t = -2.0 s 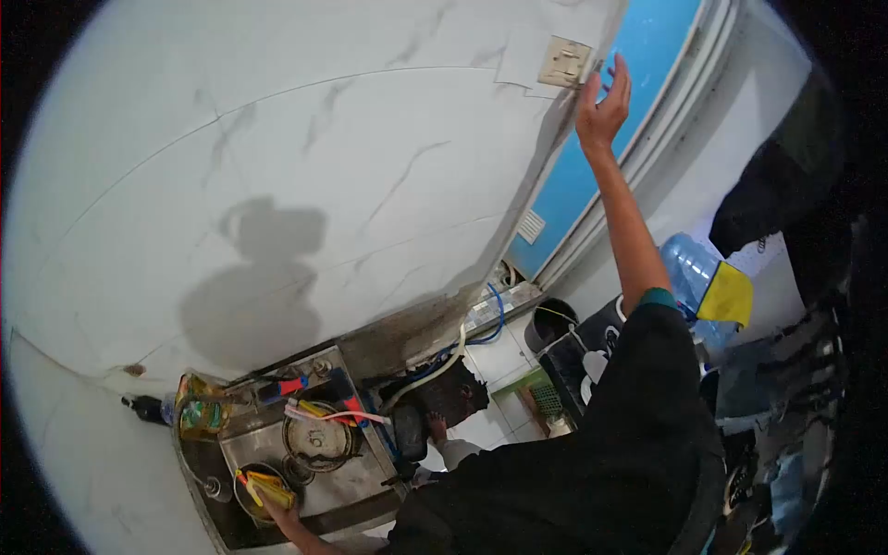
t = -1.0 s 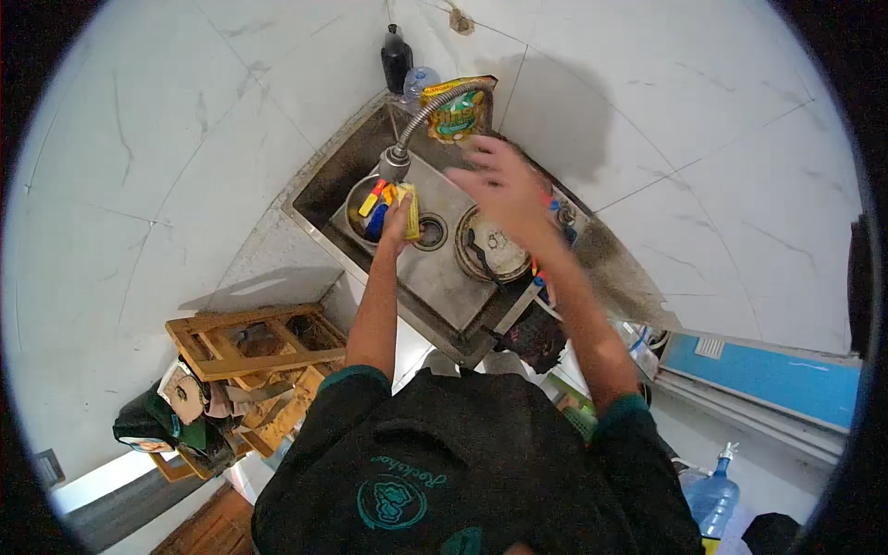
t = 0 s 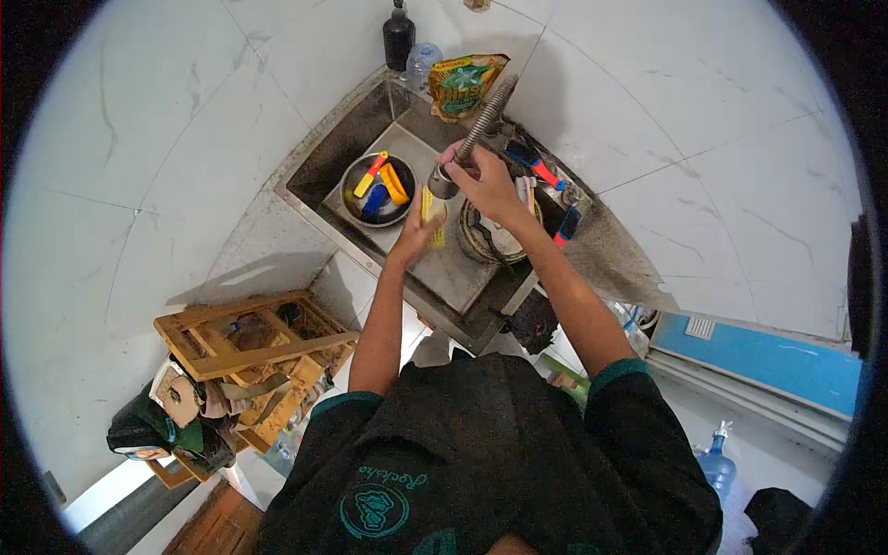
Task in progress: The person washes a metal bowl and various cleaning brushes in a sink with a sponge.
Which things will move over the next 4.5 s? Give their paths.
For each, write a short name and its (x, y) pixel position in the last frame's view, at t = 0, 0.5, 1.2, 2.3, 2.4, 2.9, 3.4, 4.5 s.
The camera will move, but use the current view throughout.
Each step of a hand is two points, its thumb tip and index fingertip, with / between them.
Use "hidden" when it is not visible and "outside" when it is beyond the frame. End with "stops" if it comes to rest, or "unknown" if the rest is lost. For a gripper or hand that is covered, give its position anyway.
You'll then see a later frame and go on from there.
yellow scrub brush: (433, 219) (430, 219) (396, 191) (365, 182) (360, 185) (362, 187) stops
flexible metal faucet: (480, 125) (480, 126) (492, 127) (504, 119) (496, 125) stops
black-handled brush: (484, 239) (484, 239) (484, 239) (484, 239) (484, 239) (484, 239) (484, 239) (453, 254)
left hand: (438, 214)/(424, 190) (441, 218)/(418, 188) (404, 204)/(385, 175) (372, 187)/(340, 176) (374, 186)/(349, 183) (387, 178)/(352, 167) (373, 178)/(349, 165) (459, 224)/(458, 222)
right hand: (450, 166)/(449, 158) (450, 166)/(449, 159) (461, 173)/(463, 168) (485, 187)/(489, 160) (552, 185)/(565, 157) unknown

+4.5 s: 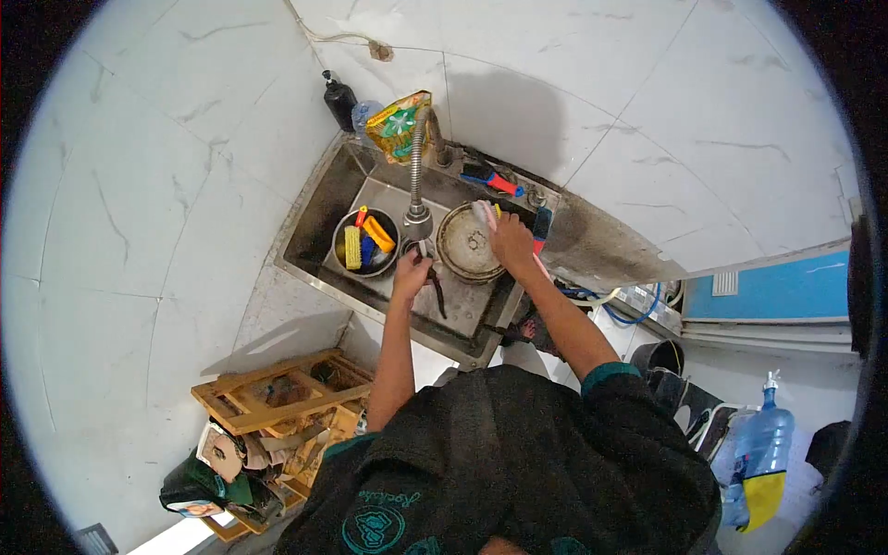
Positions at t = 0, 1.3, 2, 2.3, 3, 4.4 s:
black-handled brush: (434, 283) (431, 296) (439, 299) (433, 308) (436, 295) hidden
long pink brush: (508, 236) (456, 283) (464, 282) (465, 281) (463, 279) (422, 295)
red and yellow brush: (499, 215) (454, 291) (448, 277) (450, 282) (433, 261) (376, 267)
left hand: (431, 255)/(432, 253) (409, 253)/(412, 251) (413, 248)/(424, 249) (426, 251)/(428, 245) (402, 235)/(430, 239) (383, 248)/(370, 242)
right hand: (491, 227)/(501, 222) (418, 254)/(425, 269) (424, 249)/(424, 257) (432, 250)/(427, 255) (430, 271)/(429, 260) (404, 283)/(403, 276)

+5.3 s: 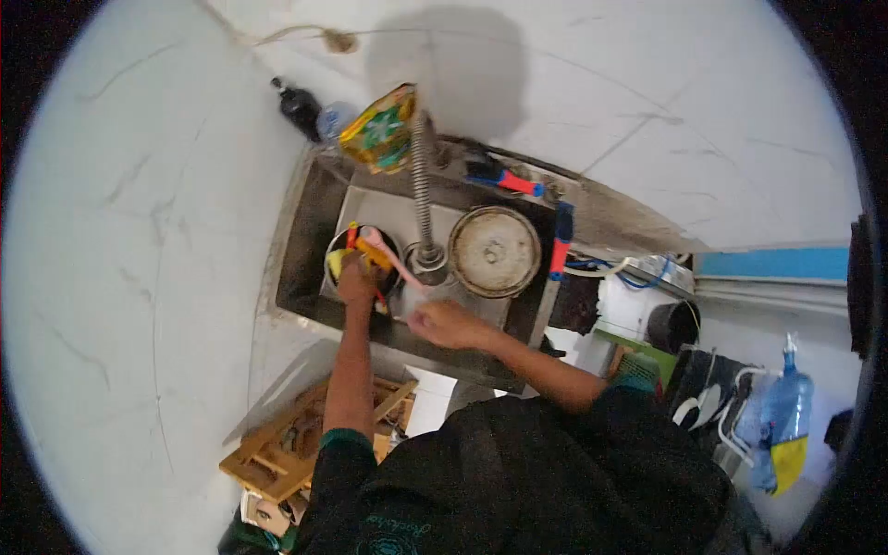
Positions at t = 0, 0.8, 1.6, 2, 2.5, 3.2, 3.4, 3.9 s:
blue and red brush: (561, 241) (541, 253) (452, 275) (391, 301) (377, 305) (393, 323) (389, 322) (371, 314)
blue and red brush: (505, 179) (505, 179) (505, 179) (505, 179) (497, 177) (471, 293) (452, 311) (446, 315)
left hand: (371, 267)/(360, 251) (429, 307)/(426, 299) (422, 271)/(435, 265) (397, 284)/(387, 275) (379, 298)/(361, 282) (402, 338)/(383, 316) (397, 334)/(377, 322) (386, 326)/(377, 327)
right hand: (416, 323)/(415, 313) (530, 268)/(546, 244) (448, 294)/(448, 264) (508, 225)/(510, 197) (519, 188)/(517, 170) (483, 309)/(489, 297) (465, 328)/(471, 317) (469, 339)/(471, 328)

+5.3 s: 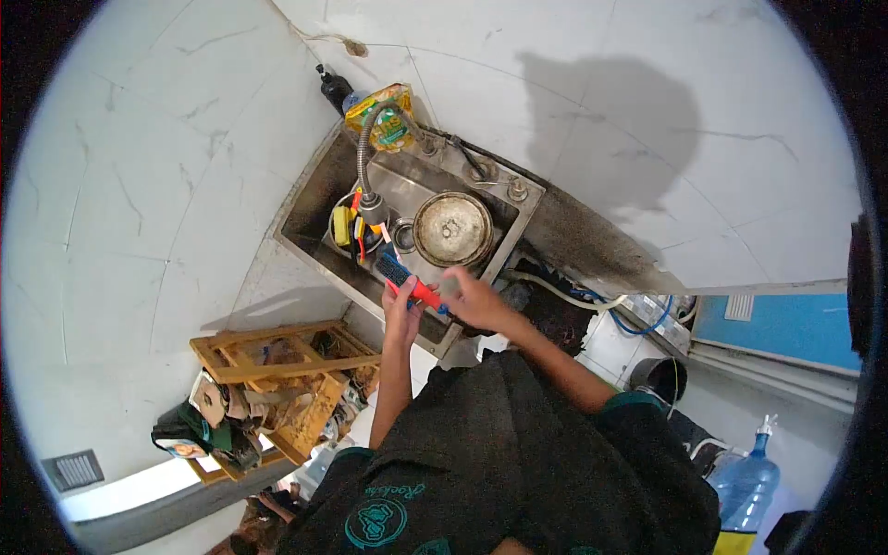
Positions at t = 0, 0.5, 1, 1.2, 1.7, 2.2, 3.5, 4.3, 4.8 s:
blue and red brush: (398, 287) (405, 300) (421, 295) (426, 286) (390, 281) (356, 291) (325, 304) (310, 204) (322, 190)
blue and red brush: (413, 286) (413, 311) (428, 303) (437, 299) (421, 283) (421, 276) (395, 299) (350, 230) (356, 231)
left hand: (411, 278)/(408, 275) (415, 293)/(407, 290) (423, 282)/(420, 285) (431, 277)/(428, 279) (397, 277)/(405, 270) (379, 303)/(374, 306) (352, 296)/(349, 294) (333, 227)/(334, 212) (339, 213)/(336, 203)

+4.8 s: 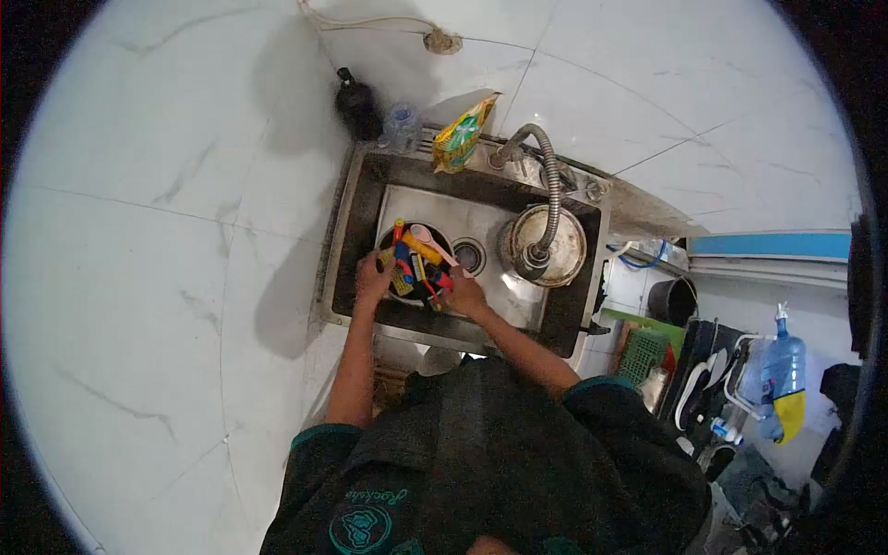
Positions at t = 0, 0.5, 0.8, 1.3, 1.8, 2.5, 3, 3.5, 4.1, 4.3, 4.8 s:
yellow scrub brush: (387, 258) (394, 272) (394, 271) (384, 244) (384, 222) (385, 214) (394, 211) (404, 203) (408, 197) stops
metal bowl: (416, 264) (413, 262) (412, 263) (394, 252) (390, 237) (383, 231) (390, 227) (392, 222) stops
left hand: (397, 260)/(379, 249) (404, 259)/(378, 257) (412, 257)/(371, 254) (412, 246)/(361, 223) (412, 231)/(363, 196) (411, 228)/(366, 190) (417, 227)/(378, 191) (427, 222)/(393, 185) (428, 219)/(395, 175) (427, 219)/(392, 174) (430, 218)/(401, 171)
right hand: (446, 290)/(457, 273) (421, 256)/(446, 223) (411, 262)/(428, 230) (404, 250)/(419, 225) (410, 235)/(415, 206) (413, 231)/(409, 202) unknown

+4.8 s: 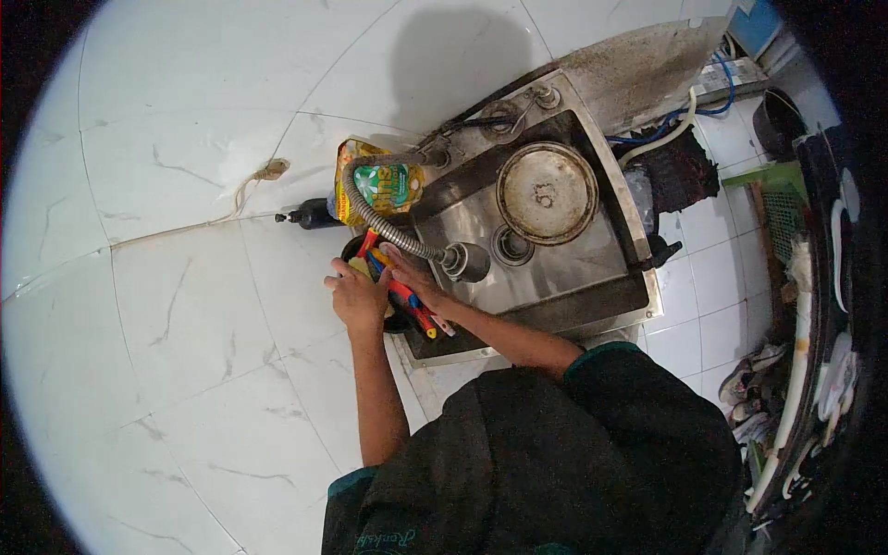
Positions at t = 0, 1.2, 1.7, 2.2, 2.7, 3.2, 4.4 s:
left hand: (389, 272)/(334, 264) (387, 269)/(334, 258) (388, 265)/(337, 257) (390, 263)/(339, 254) (391, 263)/(340, 252) (389, 264)/(338, 253) (394, 260)/(348, 248)

